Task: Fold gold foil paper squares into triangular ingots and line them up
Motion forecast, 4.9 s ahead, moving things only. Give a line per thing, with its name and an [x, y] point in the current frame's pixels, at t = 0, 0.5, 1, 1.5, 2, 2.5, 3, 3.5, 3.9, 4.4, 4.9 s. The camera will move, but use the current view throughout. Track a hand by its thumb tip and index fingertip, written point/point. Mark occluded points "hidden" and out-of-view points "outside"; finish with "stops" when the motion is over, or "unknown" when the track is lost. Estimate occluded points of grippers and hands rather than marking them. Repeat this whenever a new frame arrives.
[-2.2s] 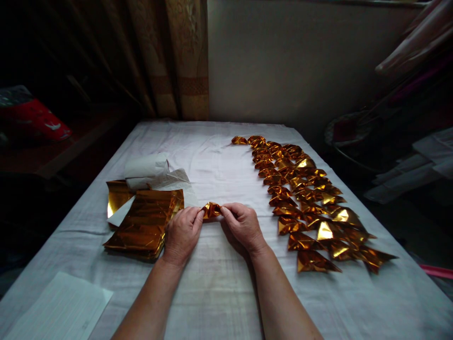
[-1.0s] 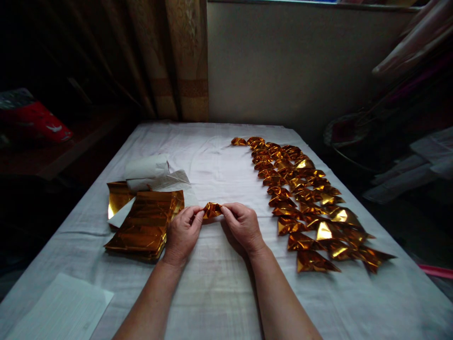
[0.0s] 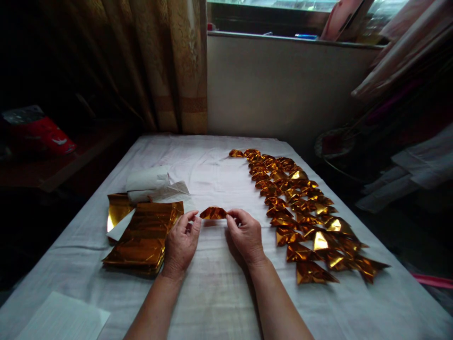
folded gold foil ingot: [213, 213] [233, 173] [227, 167] [226, 167] [228, 169] [236, 156] stops
gold foil paper sheet: [144, 233] [144, 233] [144, 233] [144, 233] [144, 233] [144, 233] [144, 233] [144, 233] [144, 233] [144, 231] [151, 227]
left hand: [199, 218]/[198, 213] [196, 218]/[199, 215] [196, 219]/[201, 216] [196, 220]/[201, 217] [197, 221]/[201, 217] [197, 222]/[202, 218] [197, 221]/[202, 218] [197, 221]/[202, 218] [196, 220]/[202, 216] [180, 222]/[173, 207] [174, 233]/[165, 218]
right hand: [230, 216]/[226, 218] [245, 169]/[242, 169] [243, 161]/[241, 162] [234, 165]/[232, 167] [233, 164]/[232, 161] [243, 156]/[245, 157] [243, 156]/[245, 156] [237, 164]/[237, 166] [222, 203]/[219, 205] [229, 224]/[224, 223] [229, 222]/[223, 222]

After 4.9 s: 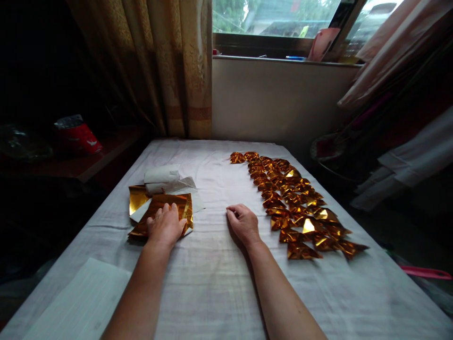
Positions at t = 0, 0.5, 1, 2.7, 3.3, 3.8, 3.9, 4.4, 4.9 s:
gold foil paper sheet: [164, 213] [166, 212] [183, 214] [221, 233] [221, 225] [220, 225] [220, 226] [222, 226] [224, 225]
left hand: [183, 218]/[175, 207] [177, 219]/[178, 223] [194, 218]/[193, 221] [225, 247]/[222, 241] [215, 223]/[213, 210] [214, 224]/[214, 214] [214, 224]/[214, 215] [216, 219]/[214, 215] [215, 217]/[214, 216]
right hand: [230, 211]/[225, 211] [230, 210]/[225, 211] [223, 210]/[215, 195] [236, 231]/[234, 234] [231, 219]/[229, 224] [230, 217]/[229, 214] [230, 217]/[230, 215] [232, 218]/[230, 214] [233, 214]/[229, 201]

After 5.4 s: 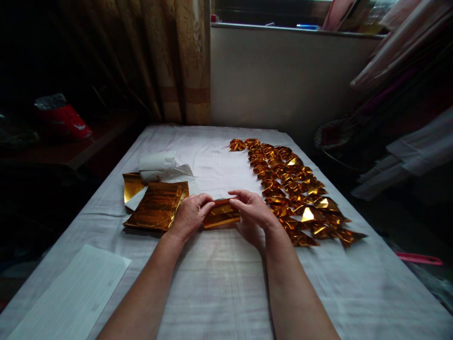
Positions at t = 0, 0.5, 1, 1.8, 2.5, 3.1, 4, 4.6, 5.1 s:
left hand: [212, 204]/[213, 206] [213, 205]/[214, 208] [208, 206]/[210, 203] [218, 214]/[221, 220] [220, 224]/[222, 219] [221, 224]/[221, 218] [219, 226]/[220, 218] [221, 225]/[221, 216] [204, 229]/[220, 215]
right hand: [228, 202]/[226, 195] [230, 205]/[230, 204] [231, 206]/[227, 207] [232, 206]/[228, 202] [233, 220]/[234, 220] [225, 225]/[230, 225] [244, 228]/[248, 231] [234, 225]/[236, 225] [235, 226]/[237, 225]

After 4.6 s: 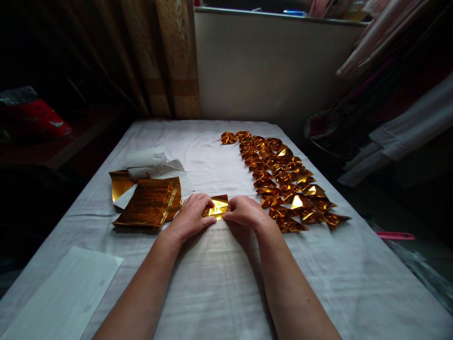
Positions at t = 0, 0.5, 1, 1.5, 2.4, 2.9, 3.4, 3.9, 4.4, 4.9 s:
gold foil paper sheet: [216, 207] [214, 207] [214, 207] [214, 209] [215, 209] [209, 190] [213, 196] [215, 200] [211, 216] [212, 218]
left hand: [214, 218]/[213, 210] [196, 222]/[212, 208] [216, 216]/[213, 209] [204, 219]/[212, 209] [211, 215]/[214, 209] [208, 193]/[208, 190] [200, 195]/[199, 182] [222, 217]/[219, 200] [221, 247]/[213, 216] [209, 256]/[210, 228]
right hand: [226, 217]/[228, 217] [227, 217]/[229, 217] [225, 218]/[229, 216] [232, 213]/[233, 214] [223, 202]/[225, 204] [211, 188]/[207, 193] [226, 197]/[226, 179] [228, 194]/[226, 183] [217, 235]/[214, 215] [212, 250]/[211, 224]

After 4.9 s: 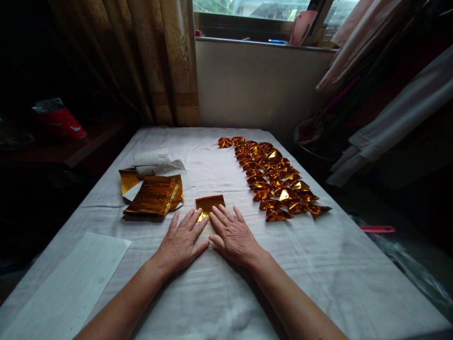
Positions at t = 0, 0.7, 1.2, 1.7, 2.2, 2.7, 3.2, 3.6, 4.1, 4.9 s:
left hand: [207, 241]/[208, 218] [196, 239]/[197, 218] [216, 228]/[218, 211] [208, 224]/[209, 217] [208, 217]/[206, 218] [201, 212]/[202, 210] [200, 211]/[204, 205] [210, 221]/[216, 212] [212, 225]/[215, 212] [211, 225]/[216, 211]
right hand: [209, 235]/[209, 213] [217, 235]/[219, 215] [218, 235]/[218, 215] [221, 223]/[220, 221] [221, 217]/[218, 214] [223, 209]/[223, 212] [223, 207]/[225, 211] [223, 207]/[225, 210] [223, 206]/[224, 206] [219, 213]/[215, 212]

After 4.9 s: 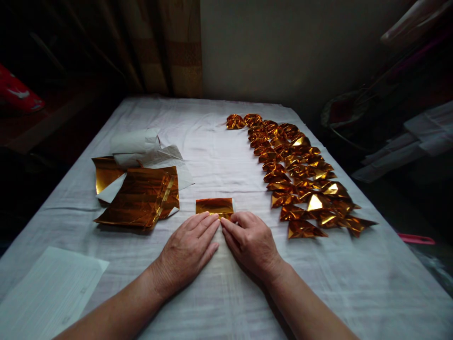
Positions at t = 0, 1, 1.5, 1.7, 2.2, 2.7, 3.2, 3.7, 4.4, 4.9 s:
gold foil paper sheet: [214, 209] [215, 210] [215, 210] [214, 209] [214, 210] [215, 212] [214, 210] [205, 204] [198, 191] [212, 196]
left hand: [215, 242]/[221, 222] [212, 242]/[216, 222] [202, 242]/[203, 224] [200, 241]/[200, 224] [199, 239]/[200, 224] [200, 239]/[207, 222] [203, 238]/[206, 220] [211, 244]/[214, 220] [205, 229]/[204, 204] [198, 215]/[199, 209]
right hand: [225, 227]/[220, 223] [237, 225]/[231, 223] [236, 225]/[231, 223] [236, 225]/[231, 223] [239, 221]/[232, 215] [240, 217]/[236, 200] [235, 221]/[232, 198] [233, 226]/[225, 202] [220, 221]/[209, 197] [214, 227]/[211, 198]

